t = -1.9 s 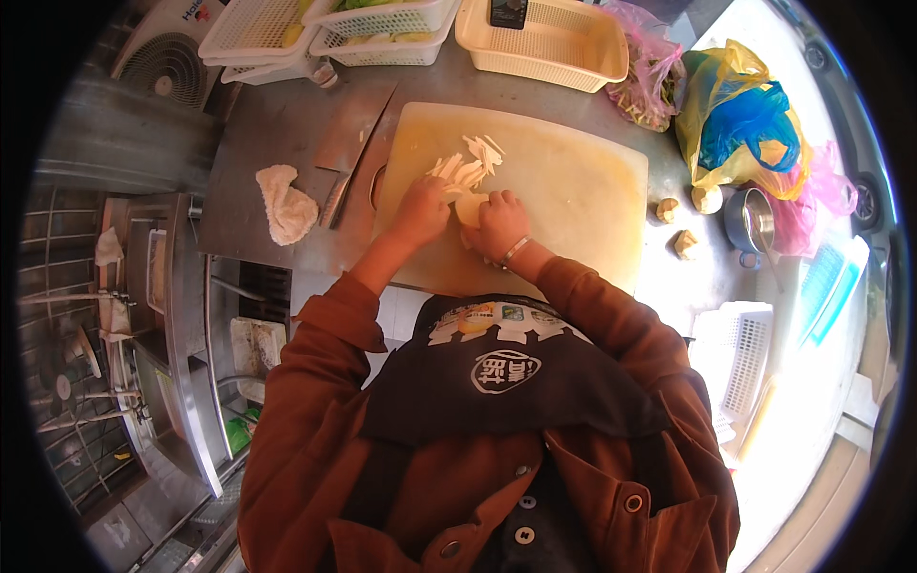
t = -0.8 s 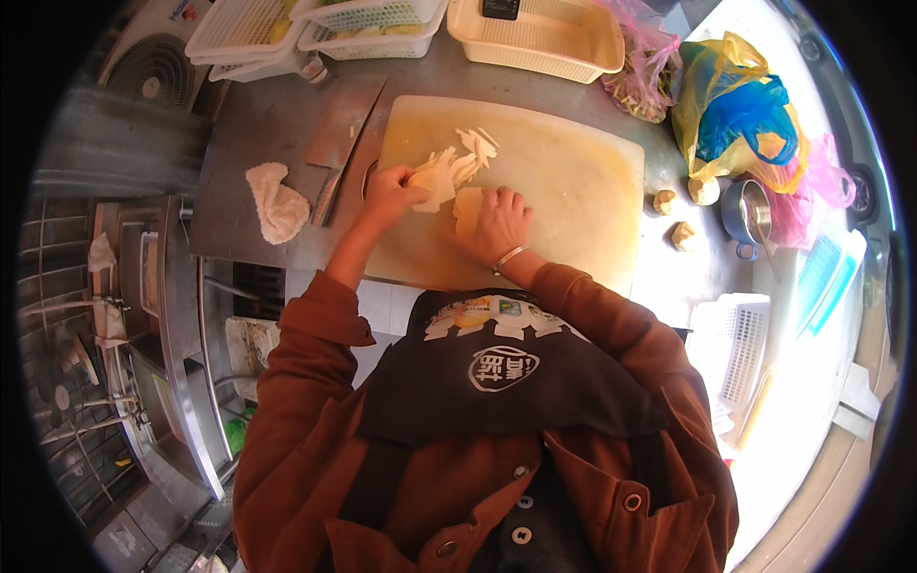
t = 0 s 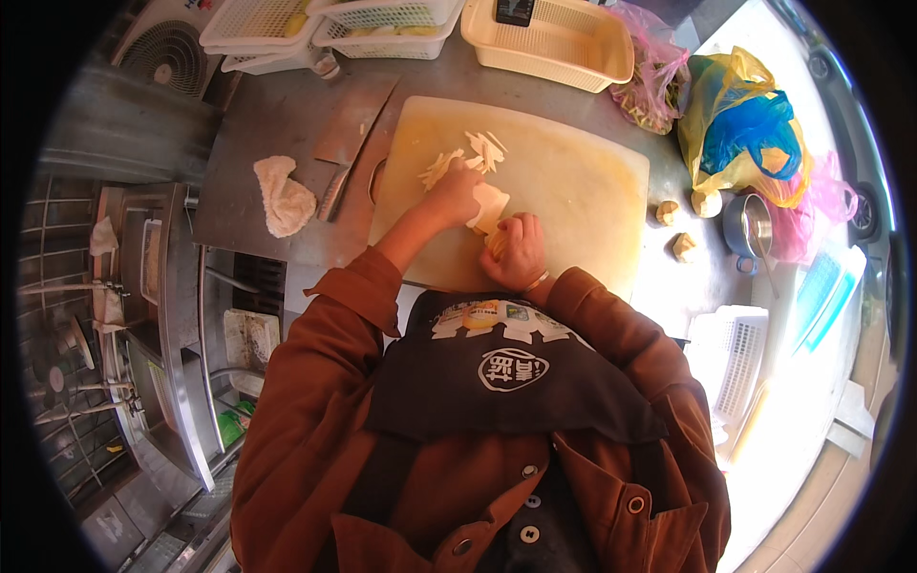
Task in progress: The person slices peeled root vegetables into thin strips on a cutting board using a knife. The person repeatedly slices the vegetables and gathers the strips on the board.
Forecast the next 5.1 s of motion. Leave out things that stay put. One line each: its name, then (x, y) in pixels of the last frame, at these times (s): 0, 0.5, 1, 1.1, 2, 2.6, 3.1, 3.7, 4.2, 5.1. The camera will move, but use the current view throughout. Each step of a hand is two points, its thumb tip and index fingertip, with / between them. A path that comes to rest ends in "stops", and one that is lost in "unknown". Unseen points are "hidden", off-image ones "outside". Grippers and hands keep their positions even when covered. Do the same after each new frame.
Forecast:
large steel kitchen knife: (352, 133) (352, 133) (352, 133) (352, 133) (352, 133) (357, 110) (504, 191) (521, 195) stops
stack of root vegetable slices: (499, 242) (501, 236) (497, 226) (493, 222) (504, 228) (509, 233) stops
left hand: (473, 198)/(480, 185) (478, 208)/(486, 193) (457, 202)/(456, 197) (470, 214)/(466, 206) (391, 172)/(383, 162) (353, 170)/(348, 162) (451, 232)/(450, 231) (458, 237)/(459, 229) (461, 229)/(463, 224) (458, 237)/(462, 226)
right hand: (490, 247)/(503, 222) (486, 238)/(505, 203) (480, 228)/(504, 202) (472, 232)/(498, 199) (491, 229)/(509, 197) (519, 228)/(519, 219) (508, 215)/(505, 211) (499, 214)/(491, 199) (500, 214)/(495, 203) (508, 222)/(507, 220)

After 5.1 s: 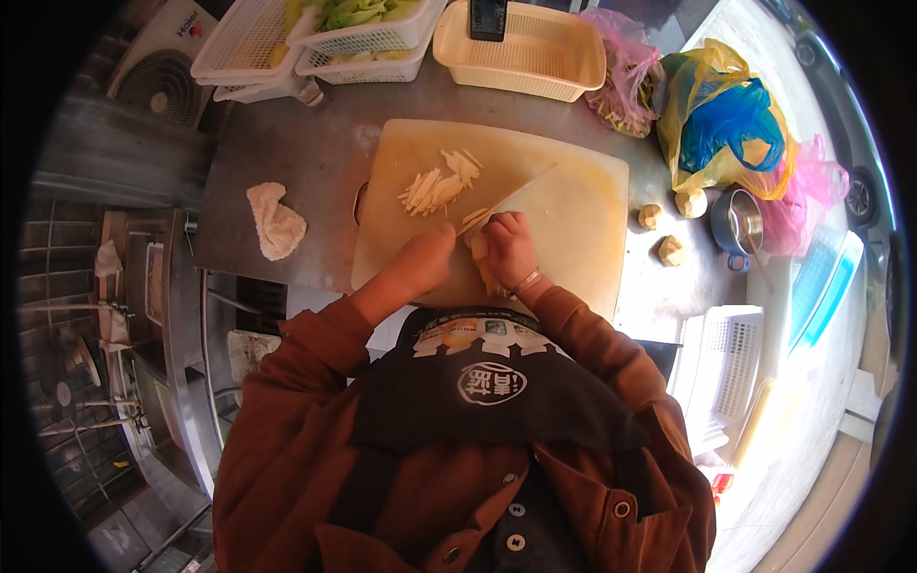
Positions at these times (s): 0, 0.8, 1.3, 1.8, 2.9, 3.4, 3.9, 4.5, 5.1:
large steel kitchen knife: (494, 208) (495, 214) (492, 221) (503, 210) (503, 208) (501, 208) (504, 221) stops
left hand: (439, 254)/(442, 243) (442, 256)/(444, 244) (457, 255)/(444, 251) (444, 260)/(443, 253) (444, 248)/(446, 240) (452, 239)/(443, 234) (444, 261)/(436, 255) (451, 262)/(448, 253) (452, 263)/(445, 256)
right hand: (487, 237)/(486, 235) (487, 237)/(486, 235) (487, 253)/(487, 247) (486, 253)/(486, 246) (492, 240)/(487, 229) (493, 237)/(490, 231) (495, 254)/(492, 247) stops

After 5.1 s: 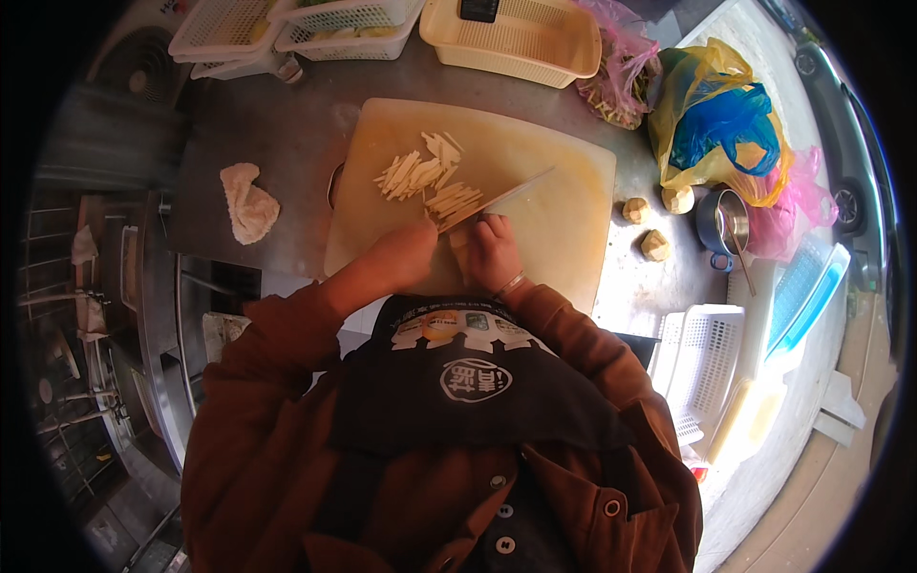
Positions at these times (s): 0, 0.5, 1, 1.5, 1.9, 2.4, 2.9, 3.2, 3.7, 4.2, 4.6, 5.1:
large steel kitchen knife: (484, 208) (488, 215) (491, 206) (494, 213) (489, 220) (462, 198) (478, 222) (490, 212) (500, 210) (486, 221) (486, 220) (472, 202)
left hand: (429, 250)/(422, 242) (432, 256)/(428, 246) (429, 253)/(426, 248) (437, 254)/(432, 247) (442, 257)/(433, 250) (423, 243)/(410, 242) (422, 267)/(415, 262) (432, 257)/(430, 252) (450, 250)/(440, 246) (429, 266)/(420, 262) (432, 264)/(425, 258) (427, 243)/(414, 239)

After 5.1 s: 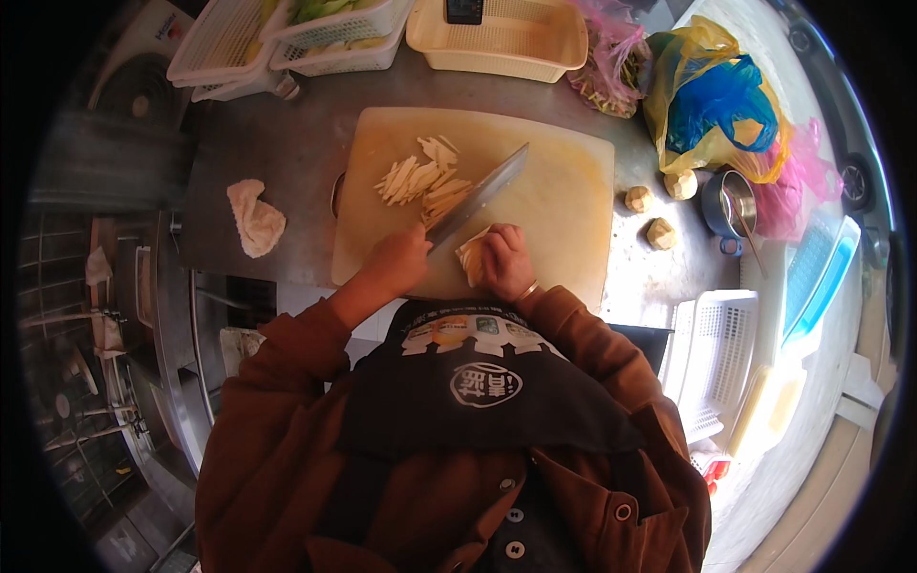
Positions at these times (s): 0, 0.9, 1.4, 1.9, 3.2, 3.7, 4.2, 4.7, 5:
large steel kitchen knife: (471, 202) (491, 229) (506, 215) (492, 233) (496, 241) (478, 212) (486, 240) (510, 237) (505, 241)
left hand: (429, 245)/(417, 243) (430, 274)/(426, 270) (453, 256)/(442, 252) (428, 275)/(420, 272) (435, 284)/(430, 279) (430, 250)/(416, 248) (435, 273)/(422, 272) (447, 271)/(440, 270) (442, 275)/(437, 271)
right hand: (485, 249)/(484, 240) (486, 257)/(483, 242) (486, 265)/(484, 254) (485, 263)/(483, 251) (484, 268)/(479, 253) (483, 257)/(481, 248) (486, 276)/(484, 261) stops

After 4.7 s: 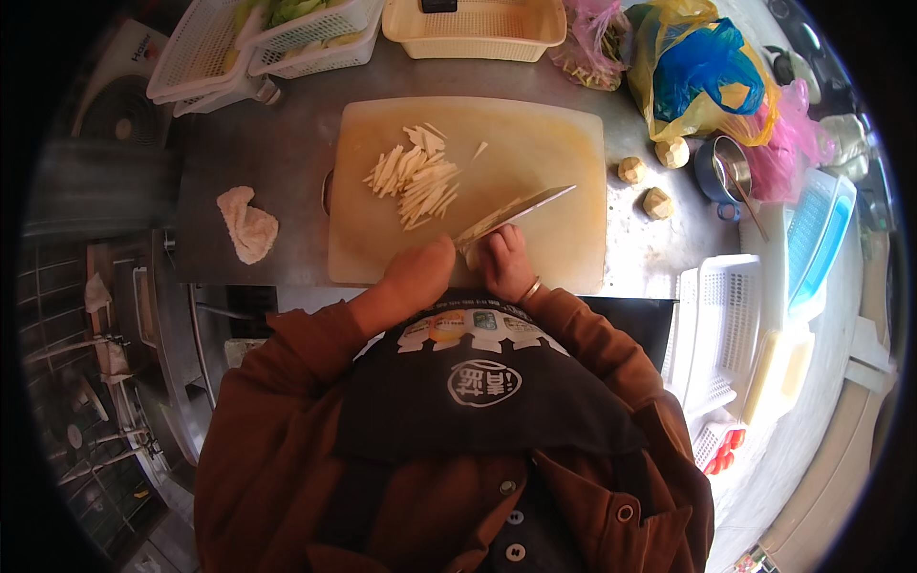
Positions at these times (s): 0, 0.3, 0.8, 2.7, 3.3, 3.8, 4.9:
large steel kitchen knife: (504, 218) (500, 222) (503, 215) (511, 219) (507, 222) (448, 182) (480, 195)
stack of root vegetable slices: (474, 252) (476, 256) (475, 254) (483, 261) (484, 264) (486, 253) (460, 230)
left hand: (444, 258)/(437, 257) (439, 261)/(434, 258) (443, 267)/(435, 262) (458, 270)/(446, 269) (458, 268)/(449, 264) (414, 225)/(398, 224) (422, 246)/(420, 239)
right hand: (487, 254)/(482, 238) (486, 253)/(482, 242) (486, 252)/(483, 242) (494, 264)/(489, 250) (487, 264)/(488, 249) (499, 276)/(493, 257) (465, 238)/(460, 220)

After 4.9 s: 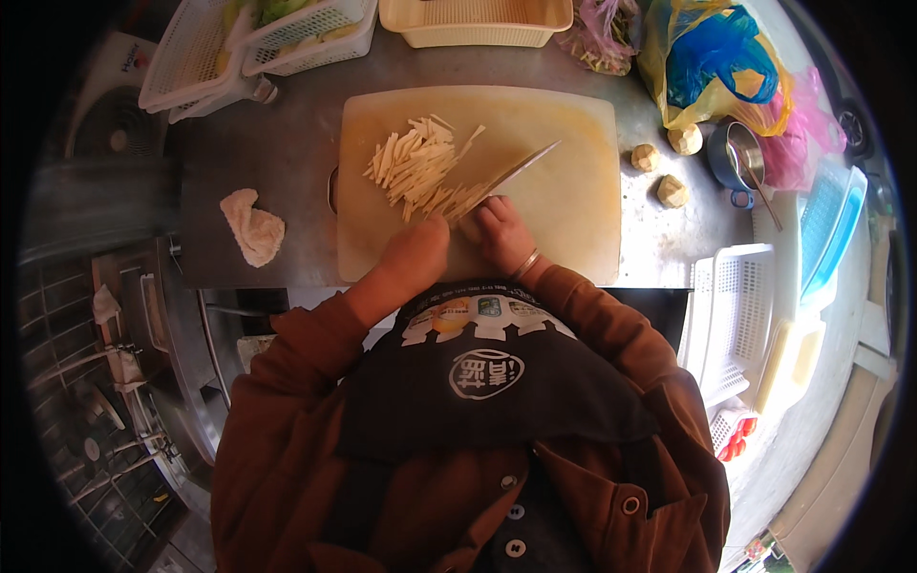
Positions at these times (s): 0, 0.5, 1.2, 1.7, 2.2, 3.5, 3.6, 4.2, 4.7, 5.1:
large steel kitchen knife: (491, 188) (495, 185) (500, 185) (498, 190) (507, 192) (511, 194) (504, 204) (509, 205) (509, 200) (510, 197)
stack of root vegetable slices: (471, 223) (472, 223) (476, 224) (475, 226) (483, 228) stops
left hand: (434, 242)/(432, 235) (440, 241)/(435, 234) (448, 238)/(441, 232) (445, 242)/(442, 235) (450, 242)/(450, 236) (461, 250)/(450, 247) (464, 250)/(453, 248) stops
right hand: (477, 231)/(471, 213) (484, 229)/(475, 215) (490, 235)/(479, 221) (491, 234)/(481, 223) (491, 241)/(484, 231) (495, 243)/(487, 230) (496, 244)/(489, 231) stops

